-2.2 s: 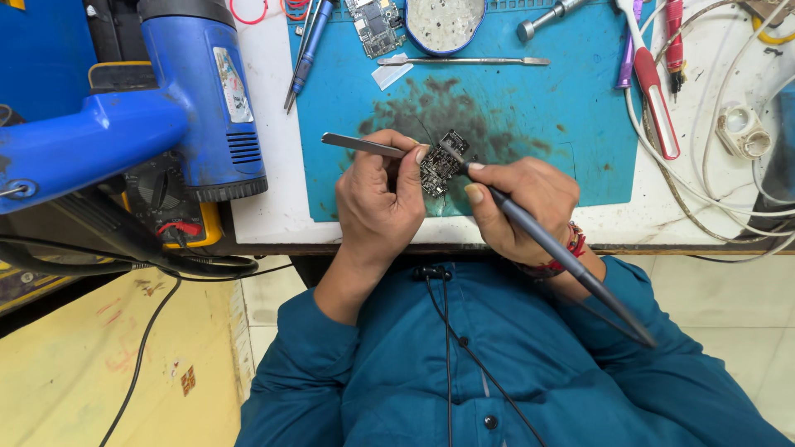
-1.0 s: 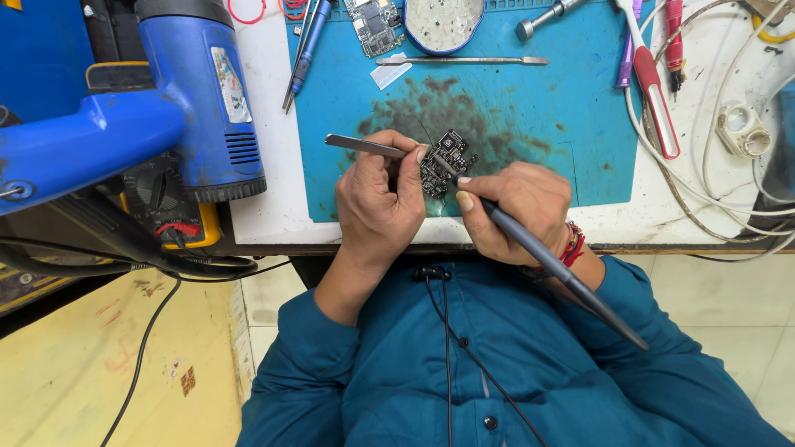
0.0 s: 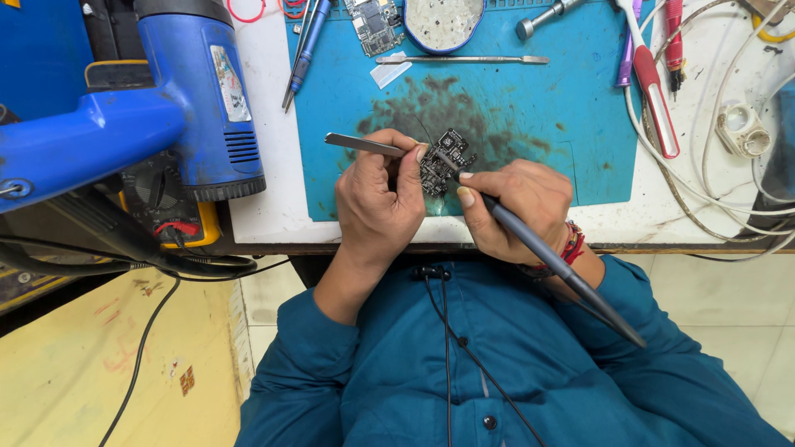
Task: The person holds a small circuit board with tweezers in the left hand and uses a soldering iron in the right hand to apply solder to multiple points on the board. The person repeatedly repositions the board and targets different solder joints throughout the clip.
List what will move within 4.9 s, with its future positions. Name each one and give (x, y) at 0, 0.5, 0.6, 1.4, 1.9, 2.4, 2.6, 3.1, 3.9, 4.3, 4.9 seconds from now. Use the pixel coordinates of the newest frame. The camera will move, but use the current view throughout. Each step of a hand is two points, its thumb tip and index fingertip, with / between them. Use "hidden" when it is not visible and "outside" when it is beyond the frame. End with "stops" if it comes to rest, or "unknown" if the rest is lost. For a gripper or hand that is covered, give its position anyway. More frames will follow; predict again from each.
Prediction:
small black circuit board: (445, 161) (440, 173) (441, 179) (436, 162) (427, 150) (421, 152) (420, 148) (416, 170) (409, 150) (400, 142) (395, 128)
metal tweezers: (376, 148) (372, 159) (373, 164) (367, 148) (357, 136) (351, 138) (350, 134) (350, 159) (343, 137) (334, 129) (326, 115)
grey soldering iron: (522, 231) (515, 244) (518, 246) (511, 239) (502, 227) (496, 230) (499, 219) (497, 235) (497, 213) (489, 205) (481, 191)
left hand: (419, 148)/(408, 144) (416, 158)/(405, 154) (417, 163)/(406, 159) (411, 146)/(397, 141) (403, 133)/(389, 128) (396, 136)/(382, 131) (395, 132)/(381, 127) (395, 157)/(383, 152) (390, 136)/(378, 131) (381, 127)/(368, 122) (376, 115)/(363, 109)
right hand: (459, 186)/(468, 181) (455, 199)/(463, 194) (458, 199)/(466, 194) (449, 191)/(458, 186) (443, 179)/(451, 173) (434, 182)/(442, 177) (438, 173)/(446, 167) (440, 188)/(447, 185) (436, 167)/(444, 160) (428, 158)/(436, 151) (422, 144)/(429, 136)

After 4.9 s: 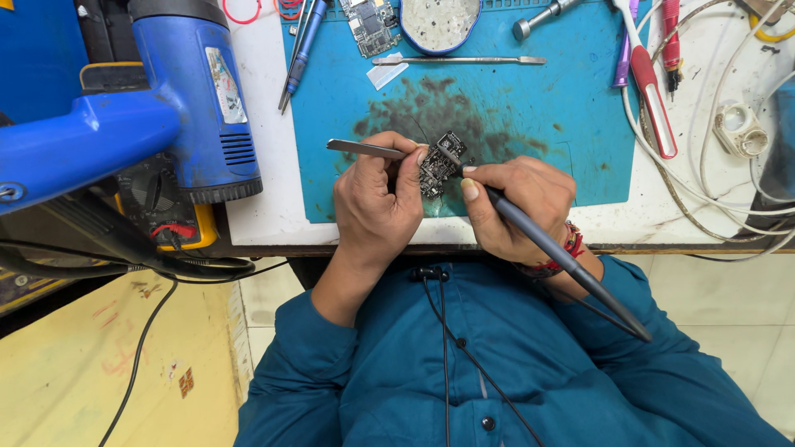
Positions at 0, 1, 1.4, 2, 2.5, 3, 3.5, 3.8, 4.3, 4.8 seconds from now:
small black circuit board: (441, 164) (432, 181) (421, 172) (390, 117) (437, 182) (445, 177) (447, 182) (449, 184) (448, 178) (446, 171)
metal tweezers: (376, 151) (367, 167) (355, 158) (313, 99) (361, 157) (381, 152) (391, 155) (393, 156) (388, 153) (389, 144)
grey soldering iron: (525, 225) (514, 243) (505, 237) (443, 142) (491, 188) (542, 216) (539, 221) (539, 224) (540, 213) (540, 208)
left hand: (423, 151)/(412, 146) (413, 165)/(399, 161) (401, 157)/(387, 153) (363, 96)/(349, 90) (410, 155)/(397, 142) (425, 152)/(417, 147) (431, 155)/(421, 153) (432, 157)/(424, 153) (433, 154)/(425, 150) (431, 146)/(423, 144)
right hand: (467, 179)/(475, 173) (457, 193)/(465, 186) (448, 185)/(455, 178) (401, 123)/(414, 83) (456, 172)/(483, 128) (483, 178)/(484, 175) (477, 184)/(481, 181) (478, 187)/(482, 185) (483, 175)/(487, 168) (478, 172)/(482, 168)

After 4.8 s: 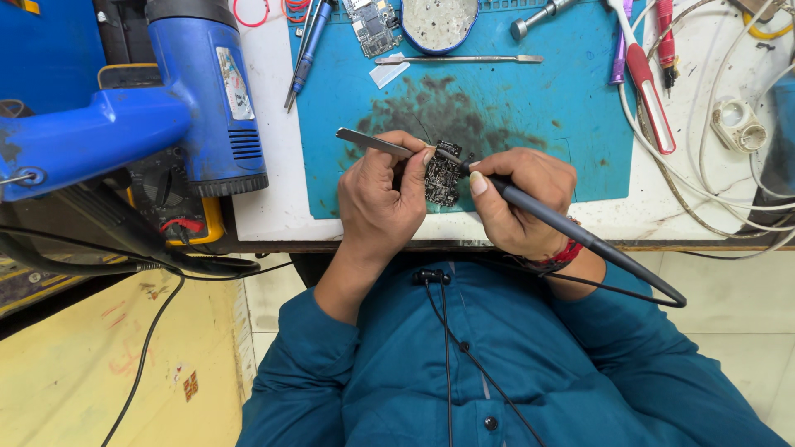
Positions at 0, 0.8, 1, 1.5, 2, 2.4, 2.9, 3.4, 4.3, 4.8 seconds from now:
small black circuit board: (442, 173) (441, 175) (441, 175) (438, 168) (439, 170) (443, 179) (450, 182) (460, 173) (472, 178) (472, 180)
metal tweezers: (384, 145) (382, 148) (383, 148) (378, 140) (379, 142) (385, 152) (375, 157) (366, 161) (393, 161) (399, 163)
grey soldering iron: (538, 210) (537, 215) (537, 212) (533, 206) (534, 208) (537, 218) (520, 208) (489, 193) (562, 231) (554, 233)
left hand: (427, 148)/(418, 145) (426, 151)/(417, 149) (426, 150)/(417, 148) (424, 142)/(415, 139) (425, 144)/(416, 142) (429, 154)/(420, 152) (424, 155)/(416, 149) (418, 157)/(405, 146) (440, 164)/(427, 158) (442, 164)/(432, 162)
right hand: (475, 173)/(479, 169) (474, 179)/(478, 177) (474, 178)/(478, 176) (469, 168)/(476, 166) (469, 171)/(474, 169) (473, 182)/(478, 180) (477, 165)/(482, 152) (470, 194)/(467, 144) (502, 195)/(507, 195) (493, 197)/(499, 195)

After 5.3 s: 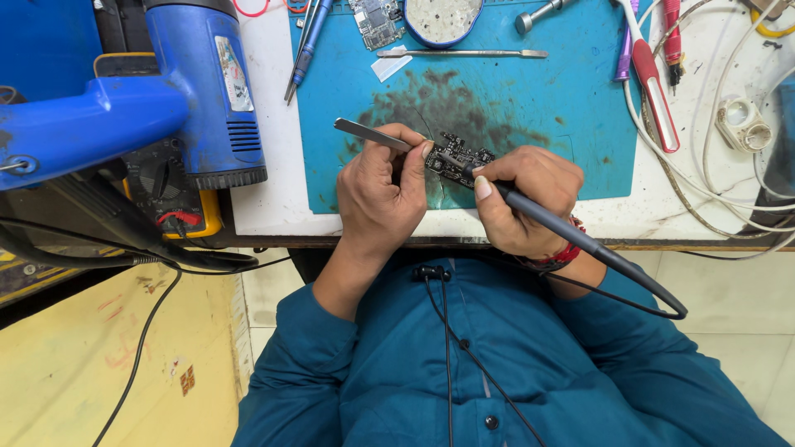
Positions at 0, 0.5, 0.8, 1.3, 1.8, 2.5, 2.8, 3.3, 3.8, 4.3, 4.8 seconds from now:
small black circuit board: (458, 160) (458, 161) (458, 163) (459, 166) (461, 171) (462, 174) (461, 174) (461, 174) (462, 174) stops
metal tweezers: (381, 138) (381, 139) (382, 142) (381, 146) (386, 152) (389, 152) (389, 152) (389, 154) (390, 154) (389, 156) (390, 161)
grey soldering iron: (543, 216) (538, 217) (540, 222) (536, 220) (561, 219) (546, 227) (545, 227) (547, 228) (548, 230) (545, 233) (545, 219)
left hand: (426, 142)/(416, 139) (426, 144)/(416, 142) (426, 145)/(416, 143) (427, 148)/(417, 145) (432, 154)/(421, 152) (432, 158)/(422, 153) stops
right hand: (478, 176)/(485, 176) (476, 179)/(483, 177) (480, 181)/(487, 179) (484, 179)/(491, 172) (489, 182)/(497, 176) (481, 185)/(490, 189) (481, 185)/(490, 189) (484, 185)/(492, 189) (483, 187)/(493, 191) (480, 190)/(490, 192) (495, 187)/(503, 173)

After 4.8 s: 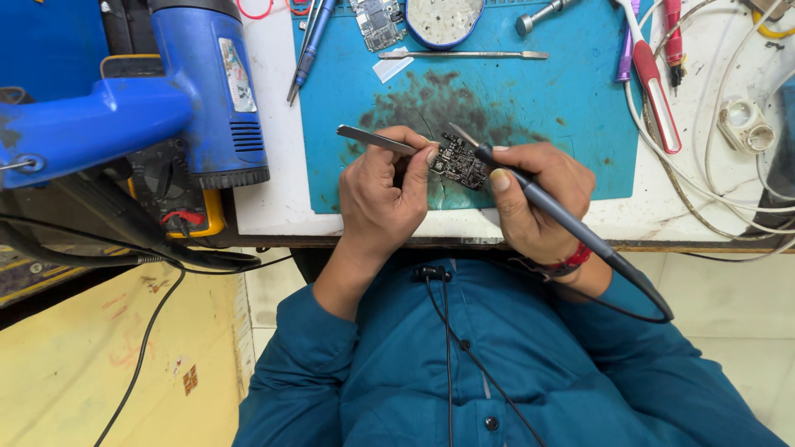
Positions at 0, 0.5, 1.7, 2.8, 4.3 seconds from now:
grey soldering iron: (545, 202) (558, 226) (553, 232) (548, 229) (492, 189)
right hand: (493, 169)/(502, 155) (497, 184)/(508, 187) (494, 187)/(509, 190) (499, 186)/(513, 191) (454, 187)/(466, 132)

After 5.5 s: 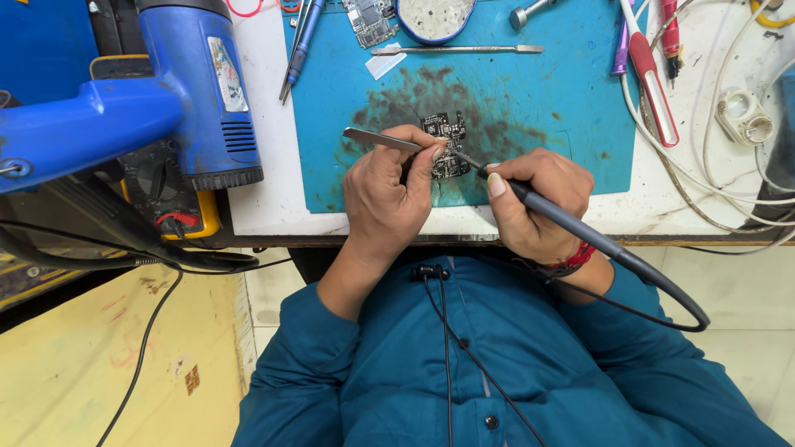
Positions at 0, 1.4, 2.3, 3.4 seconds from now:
grey soldering iron: (555, 215) (557, 220) (549, 226) (539, 230)
right hand: (493, 172)/(498, 172) (496, 175)/(504, 175) (490, 182)/(500, 182) (484, 187)/(491, 185)

